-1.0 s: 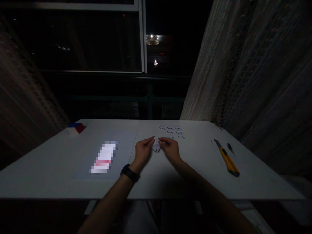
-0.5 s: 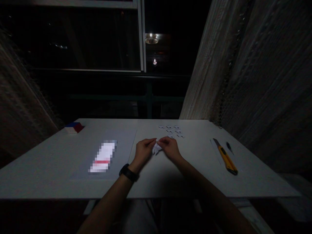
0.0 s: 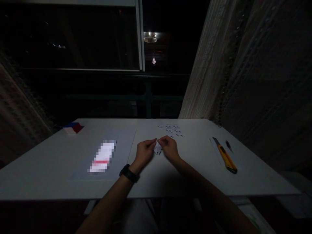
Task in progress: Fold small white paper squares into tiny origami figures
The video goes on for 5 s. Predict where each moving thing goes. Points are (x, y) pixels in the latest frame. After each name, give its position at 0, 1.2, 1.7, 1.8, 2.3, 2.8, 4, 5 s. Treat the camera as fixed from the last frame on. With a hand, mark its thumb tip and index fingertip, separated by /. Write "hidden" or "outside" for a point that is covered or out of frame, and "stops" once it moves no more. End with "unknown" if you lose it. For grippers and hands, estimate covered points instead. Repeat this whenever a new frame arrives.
left hand: (156, 143)/(157, 139) (158, 143)/(159, 140) (159, 138)/(157, 145) (159, 138)/(156, 145) (157, 139)/(156, 145) (156, 142)/(156, 147) (156, 141)/(154, 146) (154, 139)/(151, 139)

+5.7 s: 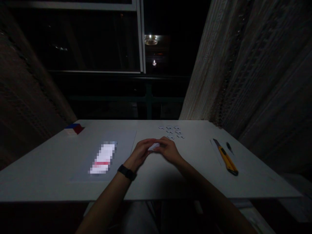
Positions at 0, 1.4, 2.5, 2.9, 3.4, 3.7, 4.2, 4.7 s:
small folded white paper: (154, 146) (158, 145) (157, 145) (155, 144) (155, 140) (154, 140) (155, 140) (156, 142)
left hand: (154, 144)/(156, 140) (160, 152)/(159, 141) (162, 151)/(159, 142) (161, 150)/(159, 141) (159, 145)/(154, 137) (157, 144)/(152, 138) (156, 143)/(154, 137) (156, 142)/(154, 139)
right hand: (154, 150)/(153, 142) (156, 147)/(158, 145) (155, 148)/(156, 142) (156, 148)/(157, 142) (158, 144)/(159, 139) (156, 144)/(158, 140) (161, 139)/(159, 139) (160, 140)/(160, 140)

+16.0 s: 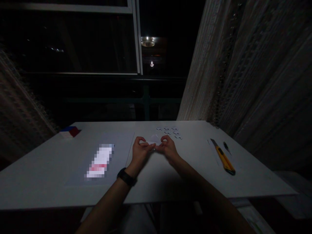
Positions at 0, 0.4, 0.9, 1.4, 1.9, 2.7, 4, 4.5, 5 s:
left hand: (156, 144)/(146, 141) (156, 146)/(148, 139) (155, 148)/(148, 139) (155, 149)/(149, 140) (157, 149)/(152, 140) stops
right hand: (155, 147)/(162, 141) (155, 150)/(160, 140) (154, 156)/(155, 140) (151, 155)/(153, 141) (153, 154)/(154, 142) (153, 153)/(154, 141) (153, 152)/(156, 141) (154, 152)/(157, 143) (155, 149)/(156, 141)

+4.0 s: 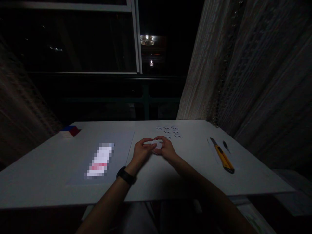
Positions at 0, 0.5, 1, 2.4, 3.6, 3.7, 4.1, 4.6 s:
right hand: (153, 151)/(155, 140) (154, 151)/(156, 142) (154, 148)/(156, 140) (158, 146)/(157, 142) (157, 152)/(154, 147) stops

